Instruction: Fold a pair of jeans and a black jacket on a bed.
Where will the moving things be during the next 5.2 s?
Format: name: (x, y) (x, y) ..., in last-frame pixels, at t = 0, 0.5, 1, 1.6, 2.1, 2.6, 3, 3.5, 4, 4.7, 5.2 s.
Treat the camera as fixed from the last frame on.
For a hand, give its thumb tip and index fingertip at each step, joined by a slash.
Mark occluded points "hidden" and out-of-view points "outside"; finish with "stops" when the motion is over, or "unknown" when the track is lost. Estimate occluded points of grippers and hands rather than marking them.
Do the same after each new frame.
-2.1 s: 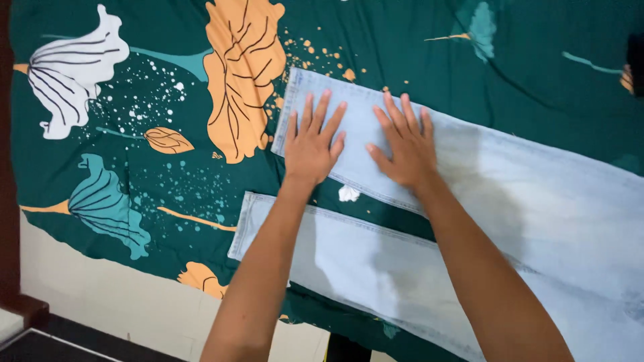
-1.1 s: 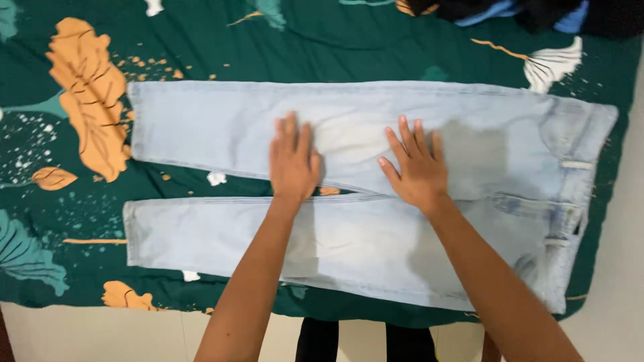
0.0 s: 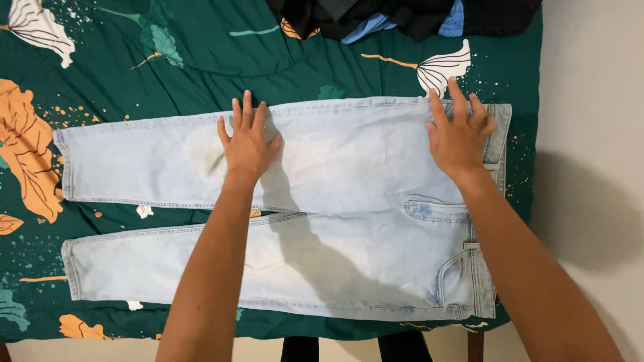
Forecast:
light blue jeans: (297, 201) (301, 206) (306, 248) (304, 266) (313, 269) (317, 268) (311, 268) (320, 271) (326, 270) stops
left hand: (278, 140)/(264, 106) (232, 137)/(232, 137) (241, 237)/(241, 238) (252, 311)/(248, 321) (293, 305)/(310, 286) (319, 312)/(335, 287) (351, 291)/(381, 274) (384, 315)/(384, 285) (375, 218)/(378, 200) (377, 223)/(386, 198) (449, 278)/(457, 237)
right hand: (431, 126)/(433, 95) (450, 154)/(452, 154) (454, 248)/(457, 248) (442, 314)/(447, 317) (475, 299)/(472, 287) (477, 305)/(473, 292) (484, 298)/(480, 285) (476, 305)/(479, 291) (462, 243)/(472, 217) (459, 240)/(480, 216) (474, 244)/(489, 219)

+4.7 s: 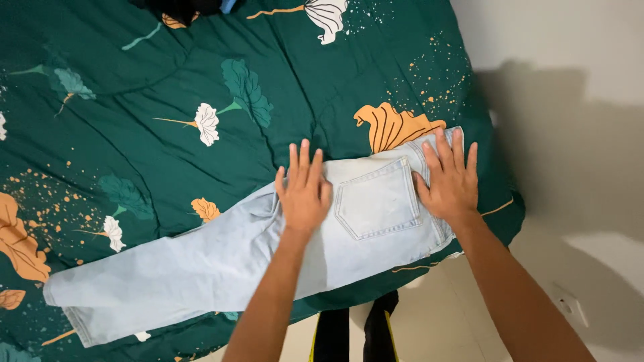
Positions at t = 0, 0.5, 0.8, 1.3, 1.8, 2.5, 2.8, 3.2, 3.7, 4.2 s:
light blue jeans: (262, 246) (262, 246) (262, 246) (262, 246) (262, 246) (262, 246) (262, 246) (258, 245) (249, 253) (258, 268)
left hand: (322, 180)/(320, 152) (413, 216)/(407, 171) (403, 225)/(394, 188) (383, 231)/(377, 199) (385, 230)/(379, 199) (310, 224)/(302, 199) (233, 213)/(221, 194) (217, 213)/(211, 198) (184, 259)/(175, 246) (213, 313)/(199, 297)
right hand: (417, 176)/(427, 143) (423, 171)/(430, 140) (415, 202)/(424, 169) (404, 211)/(408, 184) (407, 209)/(408, 182) (353, 220)/(352, 198) (302, 204)/(291, 188) (300, 182)/(300, 181) (250, 239)/(240, 222) (230, 328)/(200, 303)

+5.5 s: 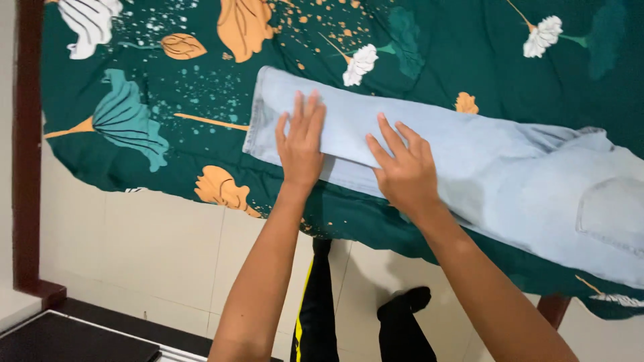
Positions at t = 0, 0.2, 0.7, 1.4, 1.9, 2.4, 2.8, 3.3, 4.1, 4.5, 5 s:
left hand: (312, 130)/(322, 105) (281, 139)/(292, 114) (260, 154)/(270, 130) (295, 175)/(294, 140) (378, 204)/(406, 178) (424, 213)/(454, 187) (469, 219)/(510, 208) (564, 236)/(601, 218) (615, 269)/(641, 248) (608, 265)/(632, 244) outside
right hand: (379, 165)/(368, 135) (378, 173)/(365, 145) (377, 183)/(358, 158) (392, 195)/(372, 167) (468, 222)/(460, 189) (518, 246)/(523, 206) (602, 248)/(601, 221) outside outside outside outside

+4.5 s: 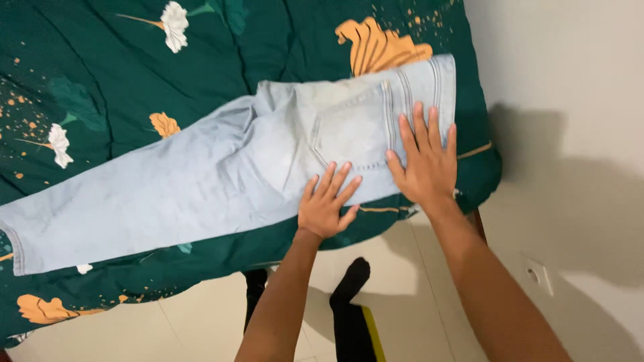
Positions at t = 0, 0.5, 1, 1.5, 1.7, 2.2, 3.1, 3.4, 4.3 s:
left hand: (356, 204)/(359, 177) (373, 173)/(365, 140) (379, 114)/(380, 79) (380, 114)/(383, 82) (380, 113)/(383, 81) (386, 151)/(382, 114) (379, 191)/(373, 151) (342, 231)/(345, 199) (150, 229)/(131, 204)
right hand: (389, 153)/(402, 115) (390, 150)/(401, 115) (391, 146)/(401, 111) (394, 112)/(403, 73) (392, 112)/(405, 70) (395, 109)/(409, 69) (393, 193)/(400, 165) (387, 206)/(395, 178) (187, 222)/(182, 188)

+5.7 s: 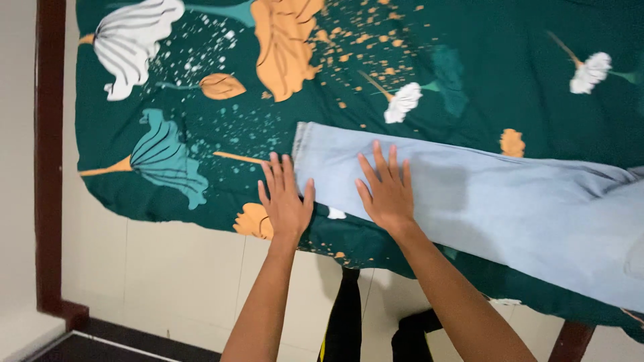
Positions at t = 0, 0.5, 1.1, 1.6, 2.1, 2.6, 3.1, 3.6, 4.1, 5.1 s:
light blue jeans: (533, 216) (522, 201) (535, 196) (532, 195) (535, 192) (538, 184) (542, 182) (548, 182) stops
left hand: (312, 183)/(290, 158) (299, 170)/(290, 168) (306, 171)/(291, 167) (312, 149)/(288, 125) (308, 157)/(304, 152) (305, 160)/(295, 155) (304, 164)/(299, 156) (295, 166)/(294, 168) (288, 170)/(286, 169) (316, 165)/(299, 162)
right hand: (359, 184)/(362, 157) (324, 117)/(328, 114) (313, 121)/(318, 108) (334, 118)/(324, 110) (337, 120)/(322, 113) (324, 108)/(318, 101) (319, 107)/(312, 84) (318, 108)/(313, 79) (321, 104)/(313, 76) (321, 130)/(298, 122)

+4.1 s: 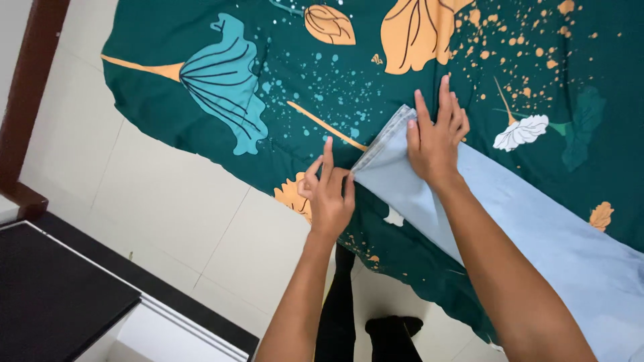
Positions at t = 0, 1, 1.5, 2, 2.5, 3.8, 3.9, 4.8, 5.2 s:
light blue jeans: (584, 292) (584, 299) (590, 305) (604, 344) outside (617, 343) (620, 343) (600, 339) (612, 350)
left hand: (349, 179)/(348, 178) (371, 181)/(355, 171) (376, 197)/(363, 172) (446, 263)/(461, 234) (538, 347)/(593, 343) outside/(611, 349) outside/(612, 350) outside/(607, 353) outside
right hand: (412, 124)/(419, 92) (399, 151)/(380, 133) (405, 152)/(401, 152) (498, 224)/(492, 222) (628, 345)/(622, 345) outside outside/(643, 347) (604, 358)/(620, 343) outside/(624, 350)

